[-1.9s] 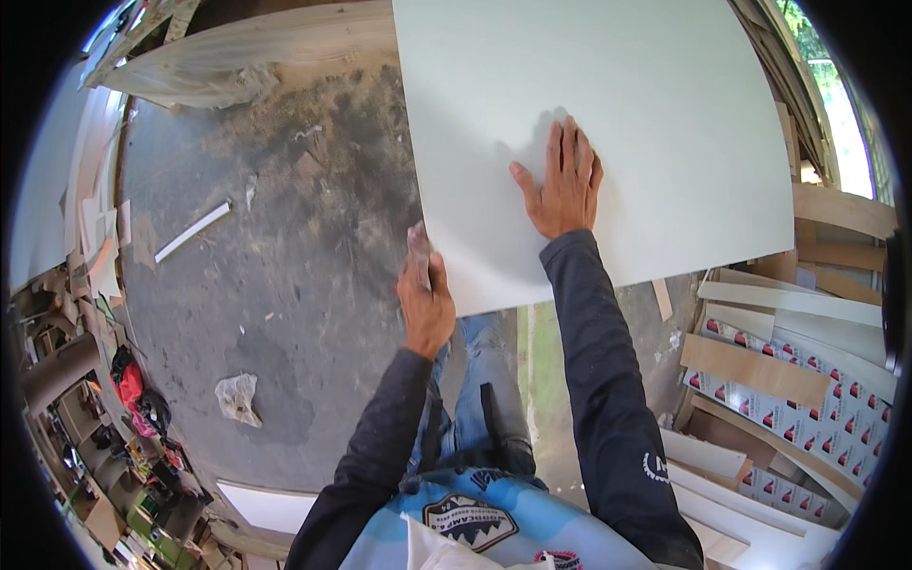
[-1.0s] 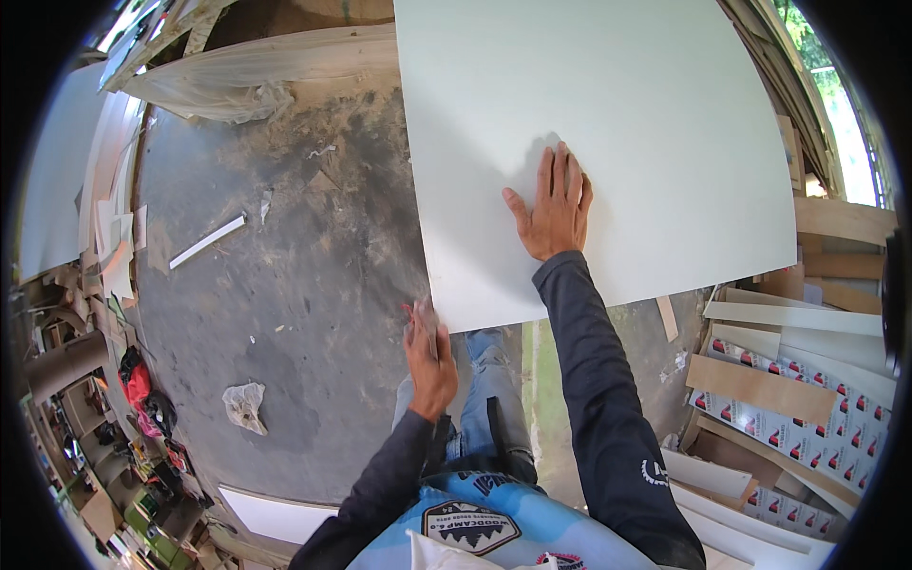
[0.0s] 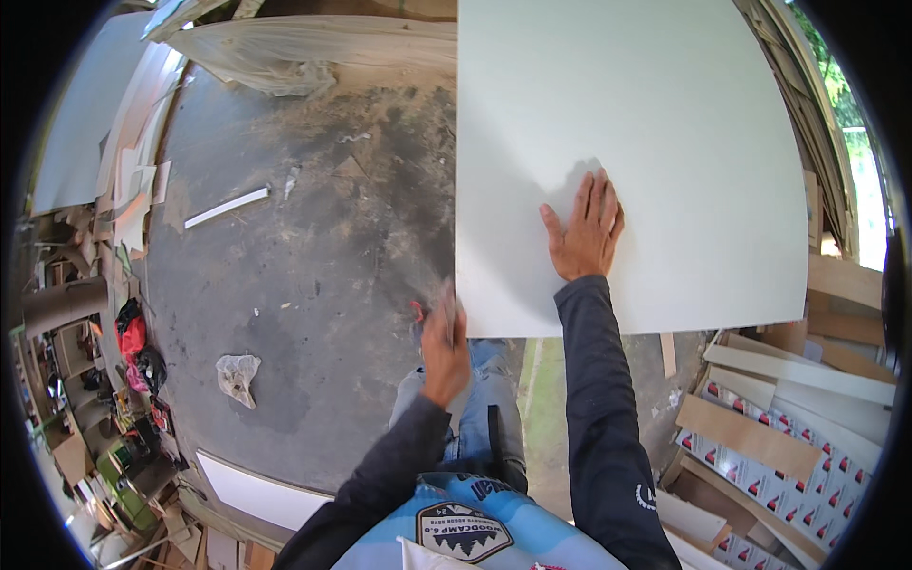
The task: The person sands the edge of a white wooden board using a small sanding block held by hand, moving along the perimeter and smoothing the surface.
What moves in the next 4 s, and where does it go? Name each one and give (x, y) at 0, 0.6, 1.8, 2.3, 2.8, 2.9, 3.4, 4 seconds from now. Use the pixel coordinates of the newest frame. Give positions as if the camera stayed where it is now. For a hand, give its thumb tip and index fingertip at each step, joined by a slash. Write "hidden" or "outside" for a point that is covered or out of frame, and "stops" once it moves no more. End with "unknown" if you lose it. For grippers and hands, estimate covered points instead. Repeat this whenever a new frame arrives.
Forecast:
small sanding block with blue core: (449, 311) (448, 276) (458, 338) (467, 292) (456, 275) (453, 226) (457, 33) outside
left hand: (465, 317)/(450, 290) (461, 296)/(451, 267) (471, 328)/(456, 299) (476, 285)/(462, 256) (465, 275)/(451, 249) (462, 223)/(449, 202) (458, 31)/(455, 43) outside

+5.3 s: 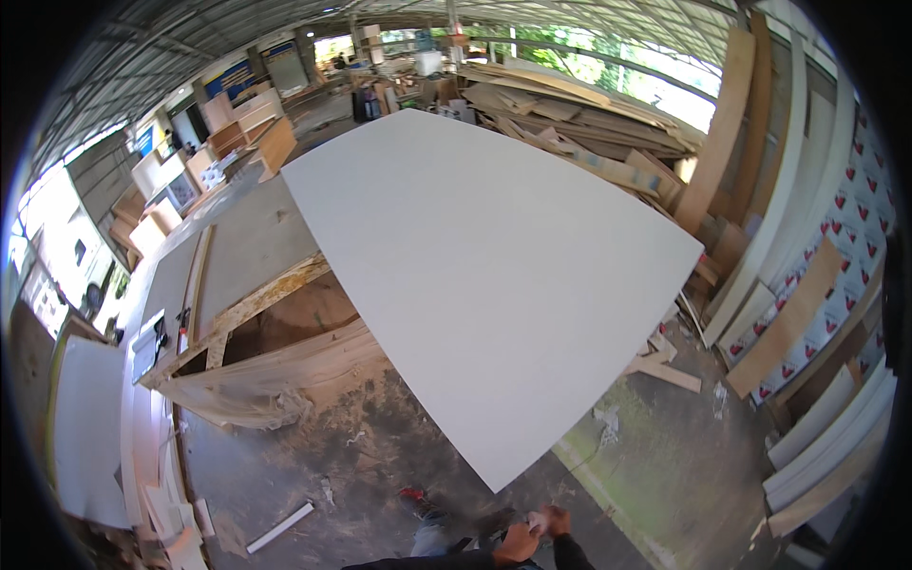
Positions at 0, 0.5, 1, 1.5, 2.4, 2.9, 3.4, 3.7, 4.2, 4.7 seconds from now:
small sanding block with blue core: (537, 523) (526, 514) (497, 470) (563, 393) (528, 434) (479, 476) (563, 485) (545, 432) (627, 322) (612, 364)
left hand: (533, 527)/(525, 522) (528, 519)/(528, 511) (477, 425)/(478, 407) (467, 428)/(466, 398) (474, 432)/(473, 402) (502, 422)/(497, 396) (558, 406)/(572, 376) (564, 360)/(562, 345) (490, 386)/(472, 370) (498, 394)/(476, 380)
right hand: (530, 507)/(525, 505) (553, 527)/(524, 502) (491, 471)/(515, 472) (559, 387)/(583, 395) (523, 433)/(536, 434) (473, 460)/(485, 461) (558, 477)/(568, 479) (545, 425)/(562, 430) (622, 315)/(633, 326) (610, 352)/(624, 354)

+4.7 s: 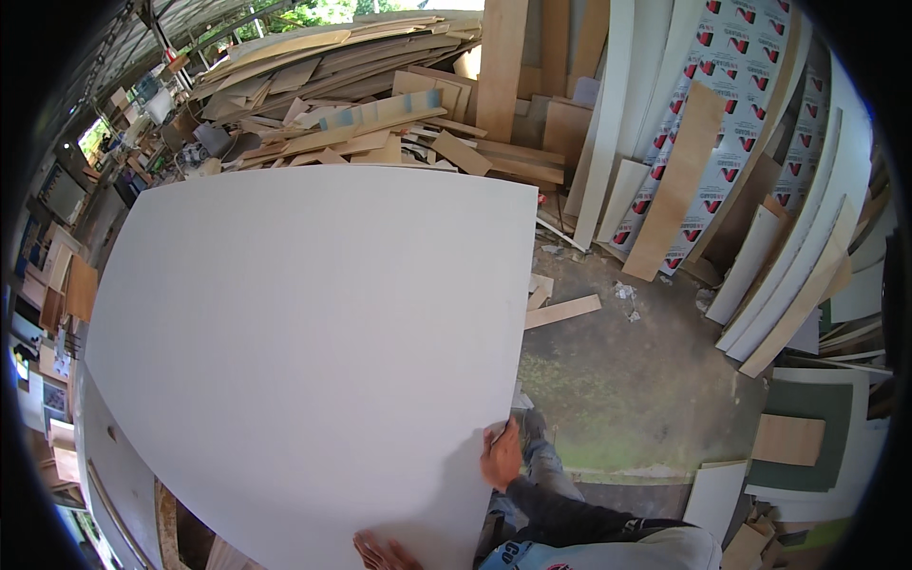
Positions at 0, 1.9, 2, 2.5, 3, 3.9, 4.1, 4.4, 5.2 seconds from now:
small sanding block with blue core: (500, 433) (519, 215) (506, 270) (510, 225) (513, 243) (508, 235) (512, 241) (511, 242) (511, 216)
left hand: (395, 541)/(367, 535) (398, 434)/(365, 451) (410, 409)/(378, 427) (454, 330)/(420, 341) (457, 325)/(421, 335) (473, 308)/(436, 314) (481, 272)/(450, 267) (489, 220)/(469, 209) (497, 196)/(480, 193)
right hand: (490, 422)/(511, 407) (516, 216)/(519, 220) (500, 249)/(508, 247) (507, 213)/(505, 219) (508, 225)/(513, 231) (506, 219)/(510, 230) (507, 227)/(514, 235) (507, 228)/(510, 234) (510, 217)/(514, 225)

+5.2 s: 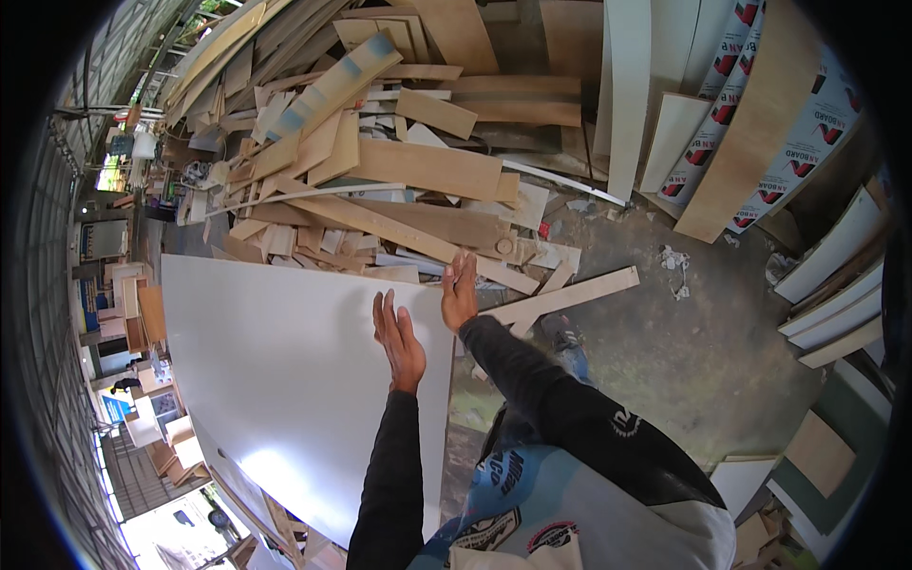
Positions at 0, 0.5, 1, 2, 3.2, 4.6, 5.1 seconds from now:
small sanding block with blue core: (457, 274) (523, 244) (563, 312) (453, 360) (459, 299) (451, 341) (455, 298)
left hand: (402, 310)/(391, 291) (450, 303)/(439, 283) (458, 297)/(450, 275) (437, 306)/(425, 277) unknown
right hand: (448, 290)/(469, 274) (504, 239)/(524, 226) (549, 310)/(560, 305) (439, 378)/(457, 349) (453, 329)/(465, 299) (446, 359)/(456, 330) (450, 320)/(463, 289)

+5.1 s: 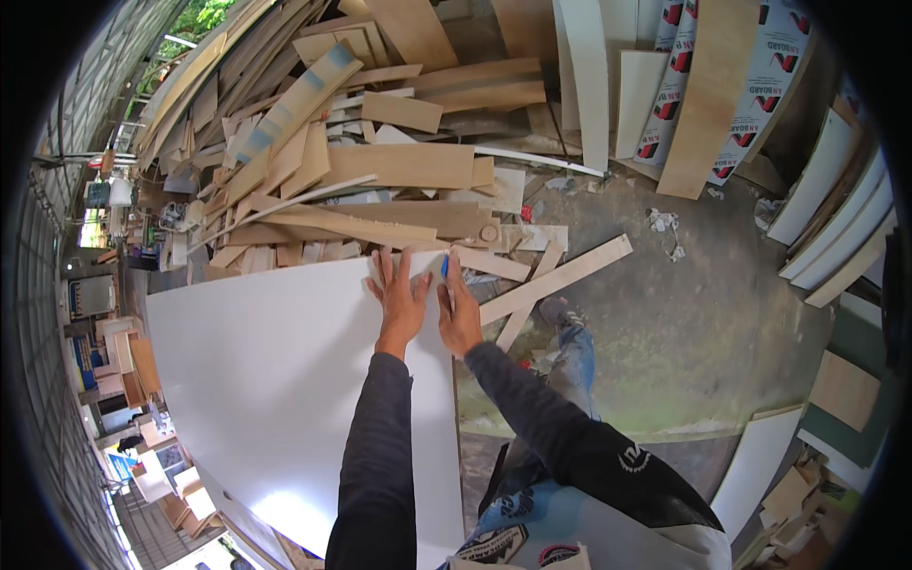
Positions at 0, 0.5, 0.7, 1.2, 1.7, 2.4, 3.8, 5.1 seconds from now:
small sanding block with blue core: (446, 268) (484, 228) (440, 329) (420, 420) (421, 426) (421, 423) (431, 401) (424, 419)
left hand: (428, 275)/(410, 247) (408, 281)/(398, 262) (424, 312)/(439, 302) (401, 397)/(405, 393) (409, 400)/(409, 402) (410, 398)/(411, 404) (426, 386)/(425, 390) (414, 394)/(411, 405)
right hand: (443, 294)/(453, 257) (465, 237)/(476, 214) (445, 350)/(443, 328) (457, 277)/(447, 280) (469, 261)/(464, 258) (446, 238)/(448, 270) (468, 251)/(463, 255) (468, 275)/(459, 272)

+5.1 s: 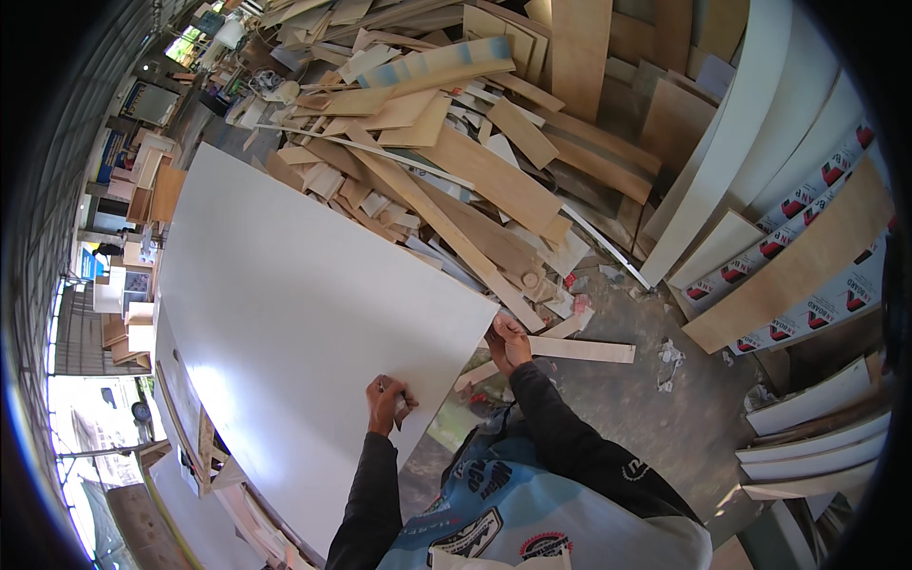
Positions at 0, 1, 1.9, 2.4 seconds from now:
small sanding block with blue core: (399, 406) (408, 407) (448, 554) outside
left hand: (402, 382)/(395, 389) (407, 384)/(404, 387) (441, 548)/(438, 551) outside
right hand: (499, 319)/(494, 312) (501, 296)/(510, 274) (463, 282)/(460, 245) (352, 475)/(336, 452)

